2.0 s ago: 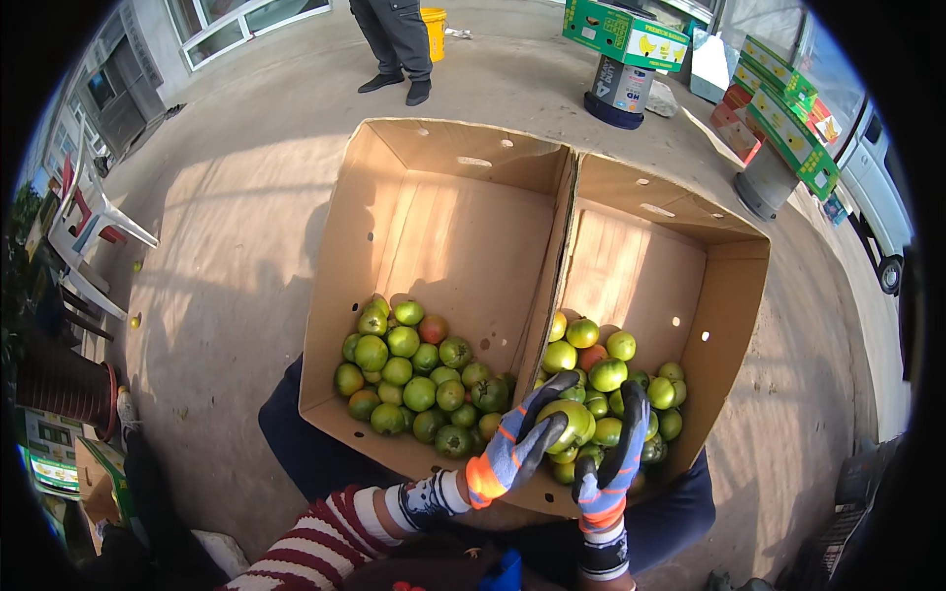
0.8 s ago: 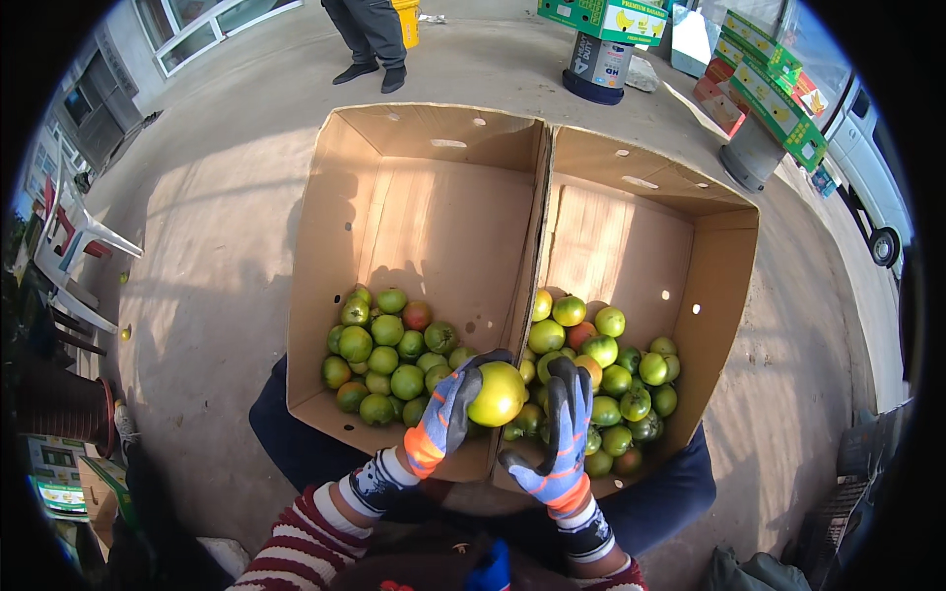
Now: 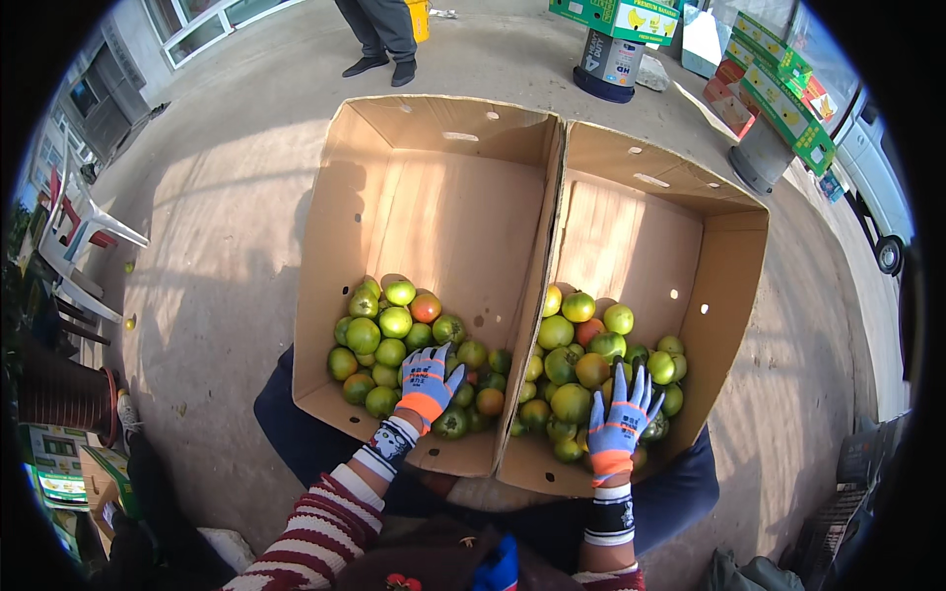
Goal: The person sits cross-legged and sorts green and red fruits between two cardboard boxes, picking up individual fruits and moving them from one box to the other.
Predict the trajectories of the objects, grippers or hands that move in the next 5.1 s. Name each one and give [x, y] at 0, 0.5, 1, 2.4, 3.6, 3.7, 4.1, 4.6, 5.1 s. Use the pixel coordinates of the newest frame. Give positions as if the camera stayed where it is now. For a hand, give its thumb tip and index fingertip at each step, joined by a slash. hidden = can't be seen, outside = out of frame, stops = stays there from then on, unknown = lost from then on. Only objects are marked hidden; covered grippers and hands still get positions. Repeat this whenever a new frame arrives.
green tomato: hidden hidden hidden hidden hidden hidden [434, 365] [567, 435] [550, 436]
left hand: [458, 368]/[448, 344] [580, 436]/[593, 367] [454, 347]/[462, 317] [481, 381]/[484, 341] [419, 389]/[431, 362] [416, 385]/[430, 359] [443, 390]/[428, 345] [508, 406]/[520, 384] [491, 420]/[495, 378]
right hand: [595, 395]/[620, 361] [552, 491]/[610, 428] [652, 387]/[680, 365] [658, 395]/[679, 370] [662, 406]/[681, 383] [657, 404]/[677, 381] [623, 417]/[661, 379] [544, 445]/[586, 400] [515, 448]/[517, 416]

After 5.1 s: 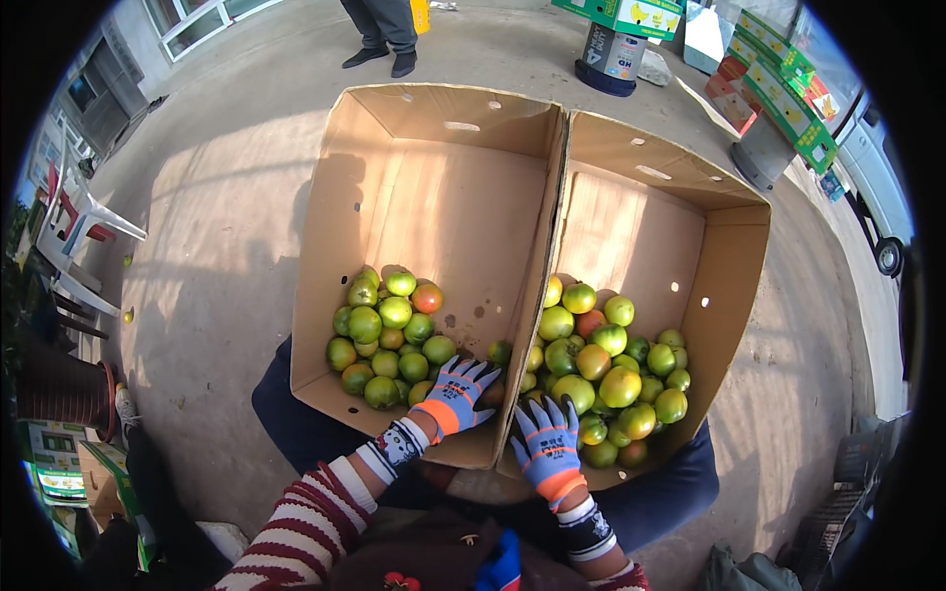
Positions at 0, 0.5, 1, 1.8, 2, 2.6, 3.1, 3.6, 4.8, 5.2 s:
green tomato: [550, 428] [535, 429] [523, 429] [523, 429] [523, 429] hidden hidden hidden hidden hidden
light green tomato: hidden hidden hidden hidden hidden [517, 413] [562, 407] hidden hidden hidden
green tomato: hidden hidden hidden hidden hidden hidden hidden hidden [529, 409] [593, 422]
left hand: [491, 411]/[494, 369] [506, 421]/[525, 394] [461, 437]/[458, 393] [499, 368]/[503, 336] [501, 361]/[502, 320] [501, 404]/[509, 392] [486, 402]/[488, 359] [478, 341]/[483, 336] [524, 419]/[538, 383] [479, 421]/[482, 382]
right hand: [515, 440]/[517, 407] [478, 468]/[514, 410] [549, 441]/[559, 406] [581, 440]/[650, 395] [589, 442]/[631, 397] [498, 454]/[535, 394] [540, 426]/[567, 385] [520, 438]/[563, 387] [492, 448]/[547, 382] [573, 442]/[605, 401]

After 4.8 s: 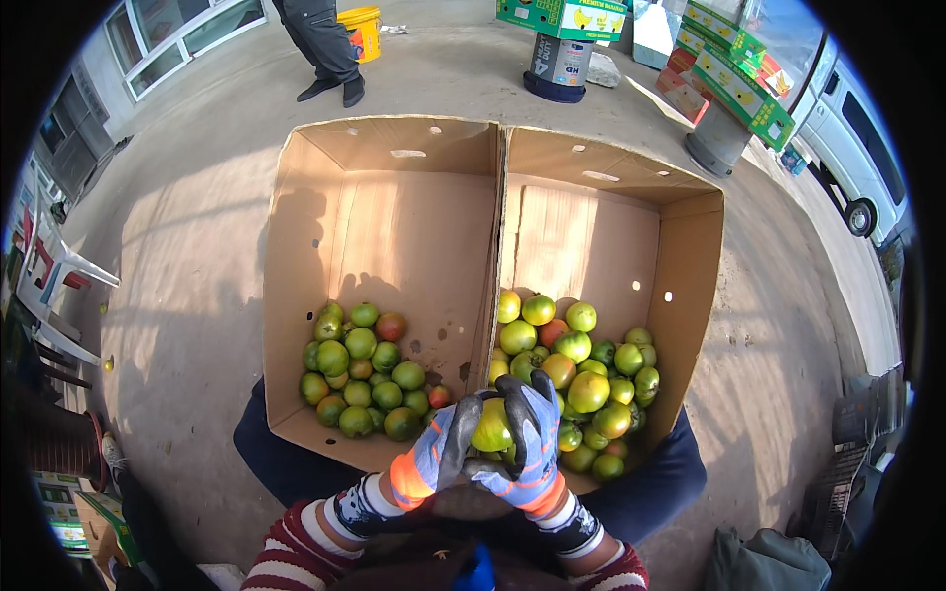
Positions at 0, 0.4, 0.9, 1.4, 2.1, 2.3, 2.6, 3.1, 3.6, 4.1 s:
green tomato: [492, 424] [565, 429] hidden hidden hidden hidden hidden hidden hidden hidden
yellow-green tomato: hidden hidden [470, 419] [599, 415] hidden hidden hidden hidden hidden hidden
small red tomato: [439, 396] hidden hidden hidden [491, 444] [543, 448] [555, 436] hidden hidden hidden
green tomato: hidden hidden hidden [459, 418] [459, 418] [459, 418] [456, 408] [451, 390] [575, 433] hidden
left hand: [488, 435]/[500, 399] [455, 441]/[454, 402] [458, 413]/[469, 404] [448, 403]/[454, 376] [481, 432]/[500, 428] [451, 371]/[480, 364] [462, 435]/[462, 400] [449, 385]/[453, 373] [448, 400]/[443, 368] [417, 440]/[419, 404]
right hand: [461, 465]/[504, 397] [547, 451]/[573, 407] [490, 475]/[521, 413] [576, 426]/[620, 383] [467, 473]/[476, 419] [520, 469]/[550, 416] [545, 450]/[560, 412] [517, 461]/[535, 414] [563, 439]/[585, 397] [543, 432]/[548, 400]

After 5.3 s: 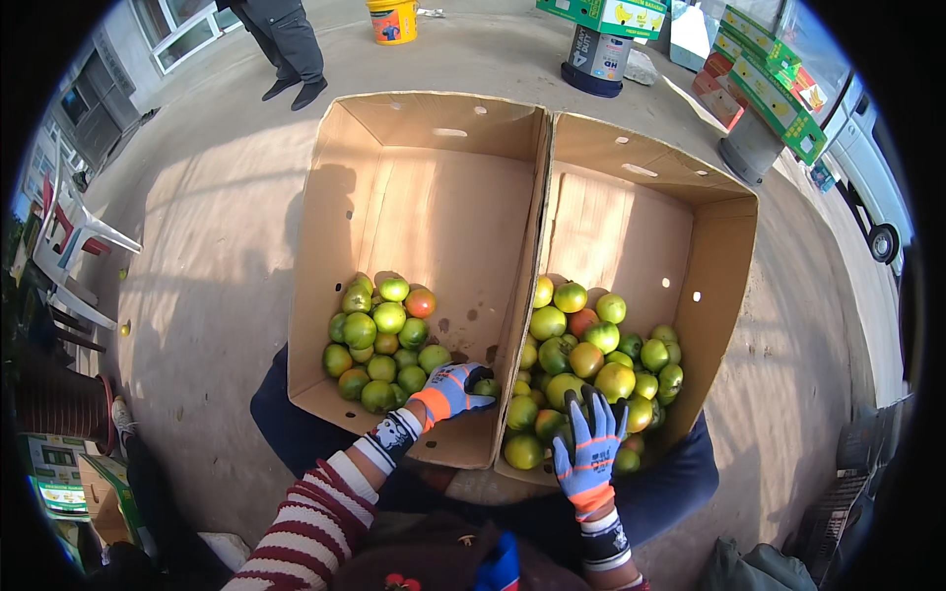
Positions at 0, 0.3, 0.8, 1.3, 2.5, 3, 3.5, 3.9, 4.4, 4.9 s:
green tomato: [483, 389] [531, 412] [537, 388] [572, 364] hidden hidden hidden hidden hidden hidden
dark green ribbed tomato: hidden hidden hidden hidden [512, 394] [638, 416] [629, 446] hidden hidden hidden
large light green tomato: hidden hidden hidden hidden hidden hidden hidden [509, 383] [638, 387] hidden
left hand: [478, 398]/[483, 376] [522, 414]/[533, 388] [502, 423]/[514, 411] [488, 404]/[503, 383] [483, 391]/[511, 372] [451, 416]/[443, 372] [461, 394]/[445, 361] [491, 384]/[504, 368] [481, 375]/[485, 351] [472, 398]/[456, 371]
right hand: [555, 441]/[574, 399] [529, 445]/[561, 389] [532, 385]/[552, 342] [580, 357]/[590, 322] [496, 422]/[537, 356] [619, 417]/[671, 392] [605, 453]/[657, 424] [574, 462]/[609, 419] [616, 394]/[666, 349] [624, 325]/[641, 299]

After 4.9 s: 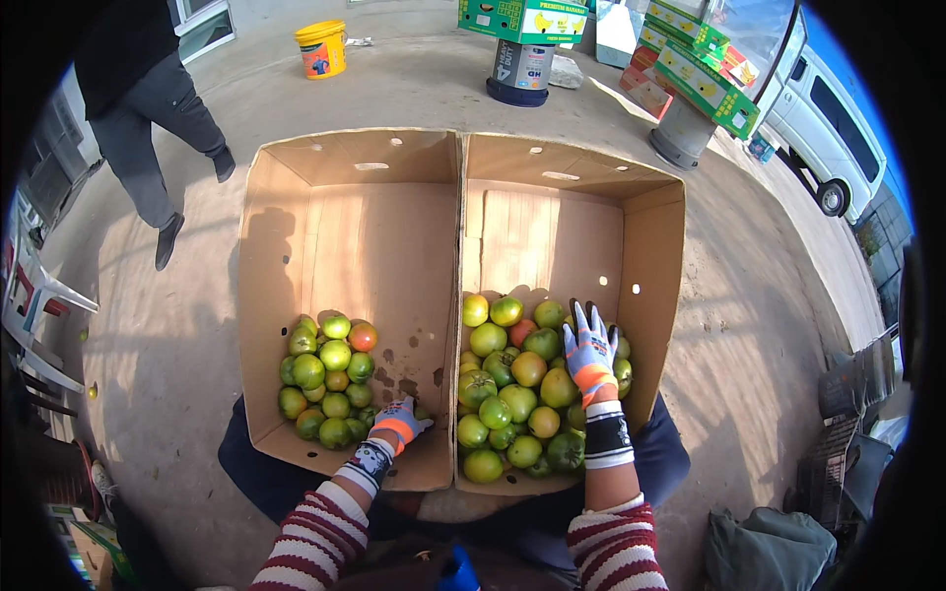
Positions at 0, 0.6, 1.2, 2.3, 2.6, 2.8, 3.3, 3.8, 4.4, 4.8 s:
green tomato: [418, 415] [512, 371] hidden hidden hidden hidden hidden hidden hidden hidden
dark green tomato: hidden hidden hidden [429, 411] [431, 383] [456, 390] hidden hidden hidden hidden
left hand: [428, 422]/[410, 398] [426, 367]/[429, 342] [371, 358]/[354, 332] [438, 416]/[419, 393] [415, 384]/[424, 369] [423, 394]/[446, 388] [358, 372]/[338, 334] [414, 410]/[410, 347] [367, 377]/[344, 332] [395, 376]/[381, 339]
right hand: [565, 329]/[578, 301] [506, 381]/[531, 328] [491, 351]/[515, 306] [513, 332]/[546, 298] [420, 437]/[427, 374] [449, 420]/[466, 356] [461, 359]/[471, 329] [396, 434]/[403, 365] [461, 358]/[477, 325] [481, 360]/[504, 321]

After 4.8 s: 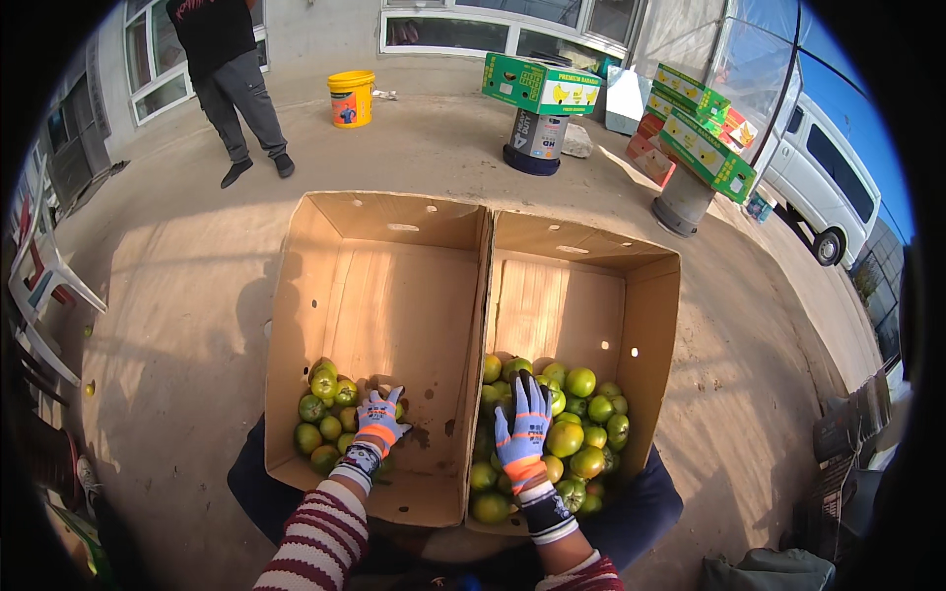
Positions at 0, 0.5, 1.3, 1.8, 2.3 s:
yellow-orange tomato: hidden hidden [435, 416] [560, 417] hidden
left hand: [404, 424]/[392, 388] [461, 403]/[469, 373] [429, 411]/[436, 400] [391, 456]/[367, 423] [400, 453]/[391, 423]
right hand: [491, 410]/[514, 376] [503, 420]/[528, 378] [492, 444]/[529, 388] [552, 417]/[578, 386] [508, 447]/[537, 399]

